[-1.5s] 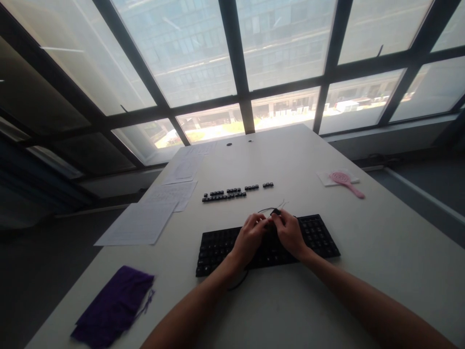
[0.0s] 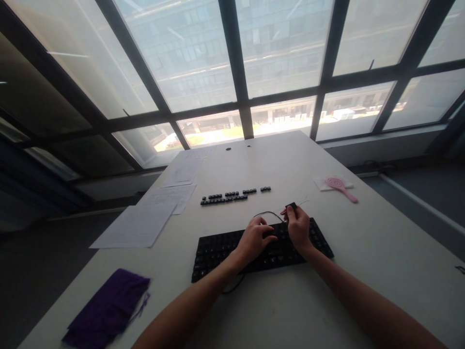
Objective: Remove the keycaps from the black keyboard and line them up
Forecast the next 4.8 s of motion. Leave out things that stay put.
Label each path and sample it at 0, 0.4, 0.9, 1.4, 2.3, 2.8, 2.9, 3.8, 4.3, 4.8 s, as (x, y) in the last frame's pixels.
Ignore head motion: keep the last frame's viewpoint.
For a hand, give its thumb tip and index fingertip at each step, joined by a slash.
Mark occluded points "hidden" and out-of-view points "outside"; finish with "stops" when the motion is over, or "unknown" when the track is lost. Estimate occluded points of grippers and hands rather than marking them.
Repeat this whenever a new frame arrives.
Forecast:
black wire keycap puller: (291, 207) (290, 210) (287, 211) (290, 210) (298, 204) (284, 218) (282, 221) (291, 217) (296, 215) (296, 215)
black keycap: hidden hidden hidden hidden hidden hidden hidden hidden (290, 224) (263, 192)
left hand: (277, 240)/(276, 232) (278, 237)/(277, 232) (276, 234)/(278, 235) (255, 201)/(256, 200) (256, 197)/(256, 194) (276, 228)/(282, 232) (276, 231)/(281, 232) (281, 230)/(284, 225) (286, 228)/(290, 225) (263, 194)/(264, 193)
right hand: (289, 205)/(284, 213) (287, 209)/(284, 217) (284, 210)/(281, 219) (287, 209)/(284, 218) (295, 203)/(291, 210) (284, 222)/(285, 228) (283, 226)/(284, 233) (289, 219)/(287, 223) (293, 217)/(292, 223) (293, 216)/(290, 224)

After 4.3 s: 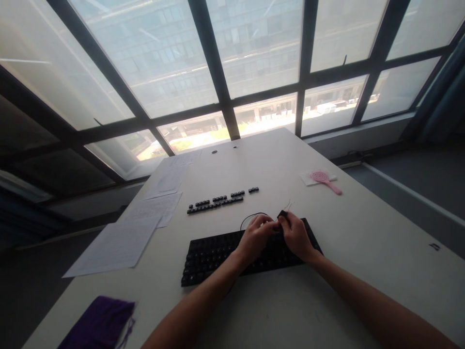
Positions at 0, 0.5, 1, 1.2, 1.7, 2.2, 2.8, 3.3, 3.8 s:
black wire keycap puller: (283, 214) (282, 214) (286, 211) (286, 212) (275, 223) (276, 222) (281, 218) (276, 226) (281, 219)
black keycap: (276, 225) (250, 194) stops
left hand: (274, 229)/(277, 226) (251, 196)/(252, 194) (251, 196)/(249, 192) (253, 200)/(255, 198) (267, 228)/(274, 229) (267, 228)/(274, 228) (279, 235)/(280, 230) (268, 232)/(276, 234) (277, 232)/(279, 227)
right hand: (280, 216)/(279, 223) (280, 216)/(278, 224) (283, 213)/(281, 221) (283, 215)/(283, 222) (277, 226)/(276, 231) (279, 226)/(279, 233) (282, 221)/(283, 228) (277, 228)/(279, 236) (280, 221)/(279, 228)

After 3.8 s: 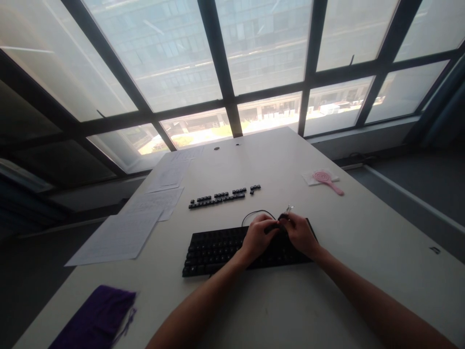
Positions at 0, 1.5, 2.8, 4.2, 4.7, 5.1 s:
black wire keycap puller: (283, 217) (287, 213) (281, 221) (292, 216) stops
black keycap: (278, 226) (255, 191) stops
black keycap: hidden hidden hidden hidden (286, 222) (276, 209)
left hand: (279, 230)/(280, 225) (255, 193)/(255, 189) (274, 222)/(278, 222) (281, 229)/(283, 218) (284, 230)/(291, 227) (278, 211)/(279, 208)
right hand: (282, 219)/(281, 225) (284, 216)/(282, 223) (286, 224)/(285, 231) (289, 218)/(287, 222) (291, 218)/(290, 224) (292, 217)/(290, 224)

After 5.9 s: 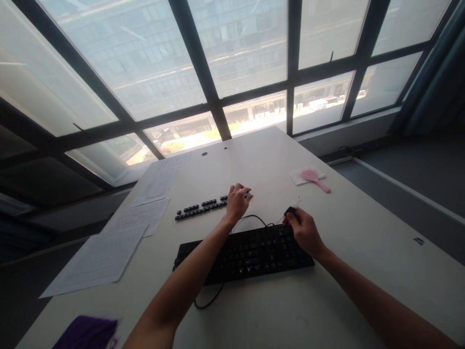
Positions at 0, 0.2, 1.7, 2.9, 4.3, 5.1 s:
black wire keycap puller: (290, 211) (289, 214) (281, 221) (284, 217) stops
black keycap: hidden hidden (275, 228) (251, 182) (259, 182) (259, 192)
left hand: (252, 196)/(254, 192) (266, 212)/(272, 211) (273, 237)/(282, 231) (252, 182)/(254, 182) (262, 184)/(258, 182) (260, 191)/(260, 190)
right hand: (287, 215)/(287, 222) (286, 217)/(287, 224) (280, 224)/(280, 229) (282, 219)/(280, 226) stops

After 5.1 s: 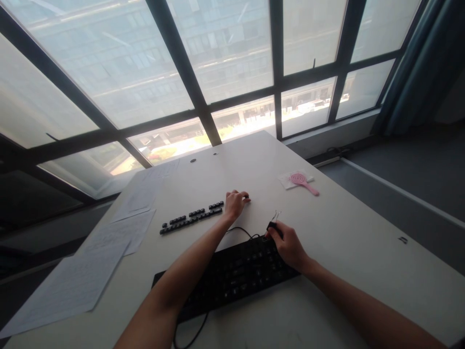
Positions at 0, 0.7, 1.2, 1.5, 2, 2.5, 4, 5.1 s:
black wire keycap puller: (272, 226) (272, 225) (273, 226) (271, 234) (278, 228) (277, 227) (280, 229) (285, 227)
black keycap: hidden hidden hidden hidden hidden (273, 236) (251, 198) (251, 198)
left hand: (249, 198)/(249, 197) (248, 201)/(246, 197) (264, 230)/(271, 229) (260, 235)/(268, 233) (275, 247)/(275, 243) (271, 243)/(277, 236) (265, 223)/(272, 221) (282, 246)/(281, 241)
right hand: (270, 228)/(268, 236) (270, 227)/(268, 235) (273, 231)/(273, 237) (272, 237)/(272, 245) (277, 232)/(278, 240) (276, 230)/(275, 236) (280, 232)/(281, 239) (283, 230)/(282, 238)

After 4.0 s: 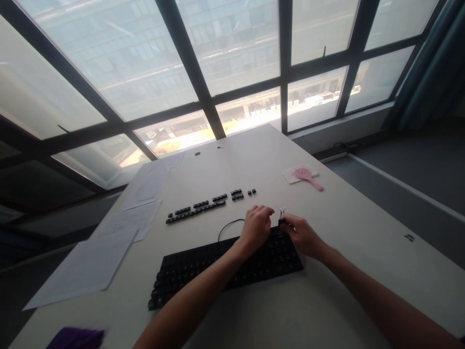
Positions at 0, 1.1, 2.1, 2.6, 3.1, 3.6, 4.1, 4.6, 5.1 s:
black wire keycap puller: (282, 222) (287, 220) (293, 214) (296, 210) (290, 216) (284, 228) (288, 229) (293, 218) (290, 217)
black keycap: hidden hidden (279, 224) (258, 187) stops
left hand: (268, 216)/(275, 214) (284, 239)/(283, 233) (280, 225)/(279, 222) (260, 190)/(261, 185) (268, 213)/(274, 211) (276, 233)/(282, 230) (288, 242)/(286, 233) (287, 240)/(288, 232) (281, 233)/(282, 225)
right hand: (283, 225)/(283, 232) (286, 223)/(284, 230) (290, 216)/(288, 224) (293, 212)/(290, 220) (290, 220)/(290, 227) (287, 230)/(289, 238) (289, 233)/(288, 240) (291, 222)/(291, 229) (288, 220)/(286, 225)

